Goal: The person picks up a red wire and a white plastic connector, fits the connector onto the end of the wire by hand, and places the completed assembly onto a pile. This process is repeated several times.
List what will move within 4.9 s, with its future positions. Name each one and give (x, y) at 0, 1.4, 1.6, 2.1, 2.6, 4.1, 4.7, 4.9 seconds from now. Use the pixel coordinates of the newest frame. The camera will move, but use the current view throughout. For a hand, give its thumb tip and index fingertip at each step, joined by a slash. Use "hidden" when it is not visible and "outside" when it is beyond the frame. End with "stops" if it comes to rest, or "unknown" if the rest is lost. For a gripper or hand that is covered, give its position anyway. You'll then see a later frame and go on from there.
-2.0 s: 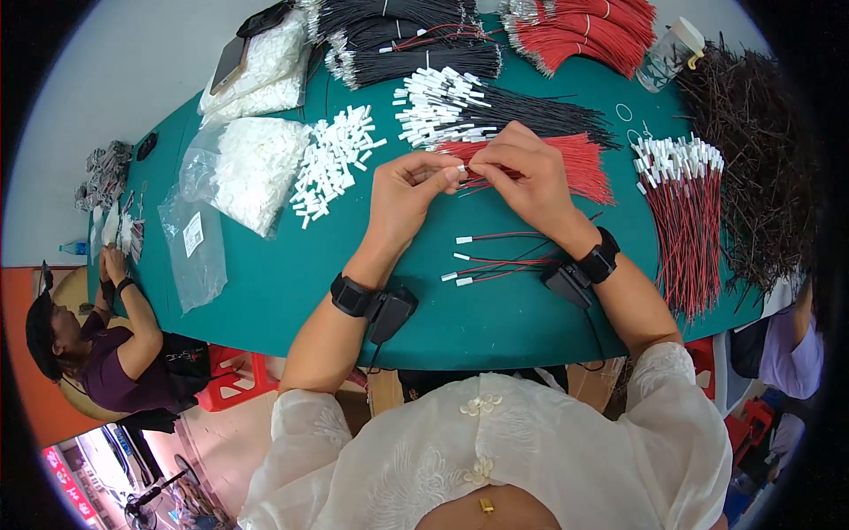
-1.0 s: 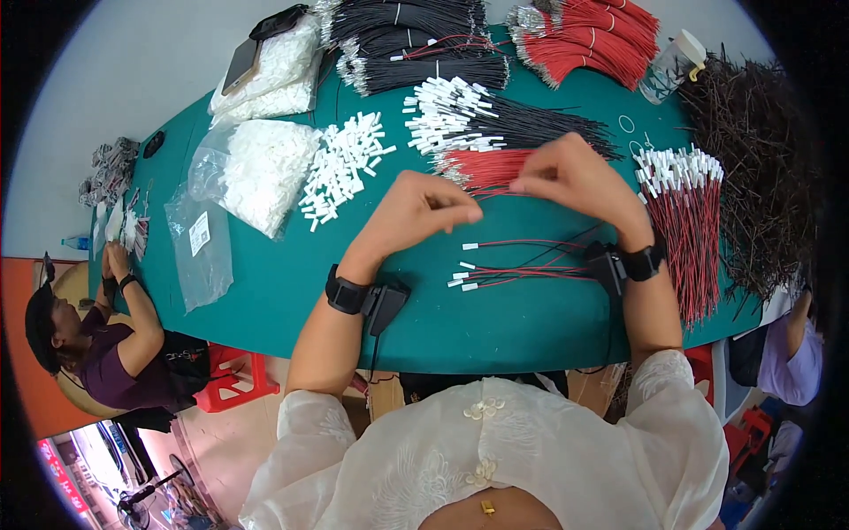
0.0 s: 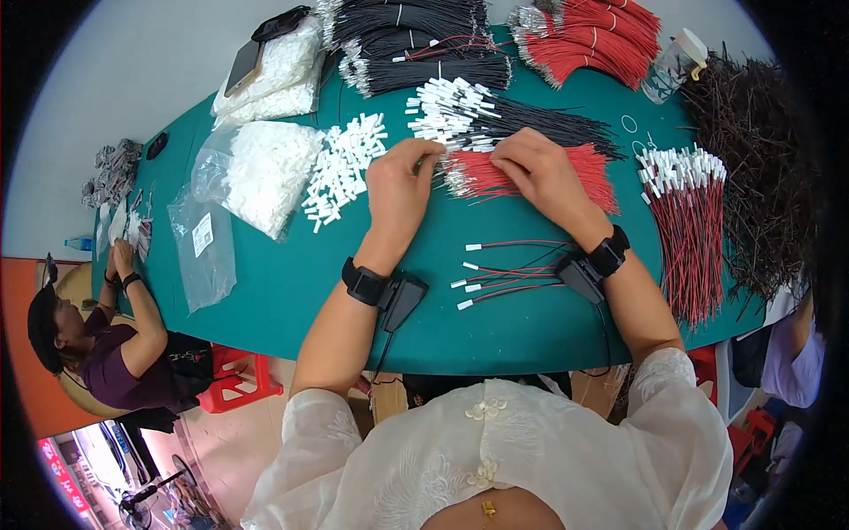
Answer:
white plastic connector: (439, 147) (466, 171) (467, 172) (472, 176) (490, 149) hidden hidden hidden
red wire: (511, 159) (506, 167) (507, 168) (517, 160) (527, 152) hidden hidden hidden
left hand: (433, 156)/(438, 146) (463, 176)/(459, 159) (464, 175)/(460, 160) (468, 178)/(464, 168) (453, 170)/(449, 159) (455, 172)/(453, 157) (462, 177)/(459, 163) (461, 177)/(458, 163)

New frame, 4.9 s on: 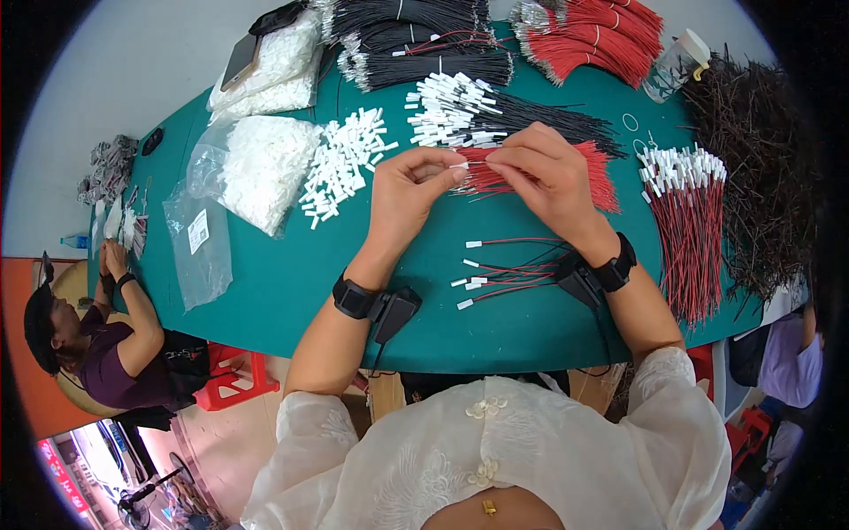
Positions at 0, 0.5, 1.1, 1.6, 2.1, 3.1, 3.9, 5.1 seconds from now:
white plastic connector: (462, 166) (465, 170) (474, 179) (499, 135) (498, 135) hidden hidden hidden
red wire: (504, 163) (506, 165) (513, 177) (535, 140) hidden hidden hidden hidden
white plastic connector: hidden hidden hidden hidden (417, 136) (455, 158) (462, 164) (494, 143)
left hand: (463, 173)/(460, 159) (464, 174)/(462, 163) (472, 184)/(472, 174) (437, 153)/(435, 148) (430, 151)/(425, 140) (448, 162)/(454, 149) (452, 164)/(459, 155) (424, 151)/(421, 136)
right hand: (499, 168)/(496, 156) (499, 174)/(494, 161) (492, 183)/(489, 172) (504, 157)/(501, 133) (513, 169)/(523, 164) (498, 163)/(496, 152) (497, 163)/(498, 155) (514, 153)/(516, 144)

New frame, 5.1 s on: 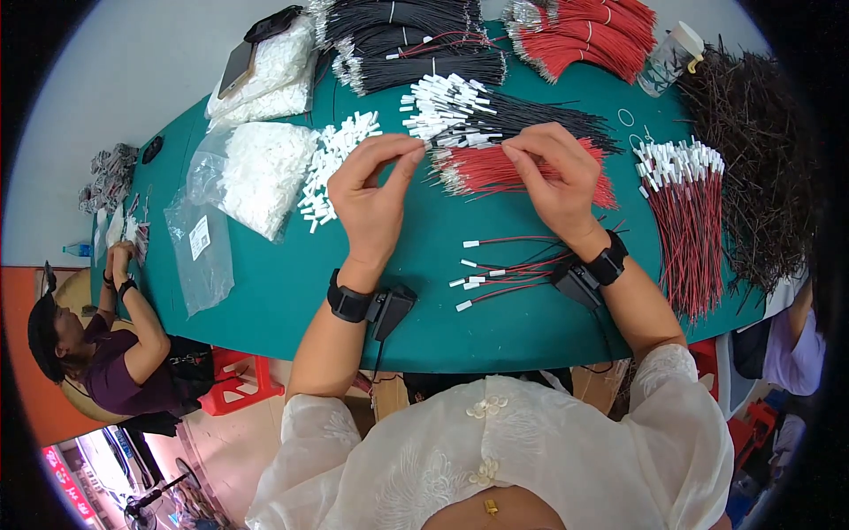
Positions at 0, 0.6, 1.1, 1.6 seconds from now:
white plastic connector: (424, 146) (455, 160) stops
left hand: (418, 153)/(415, 138) (449, 166)/(447, 152) stops
right hand: (509, 153)/(510, 143) (503, 159)/(503, 150) (495, 165)/(497, 160) (492, 168)/(495, 165)

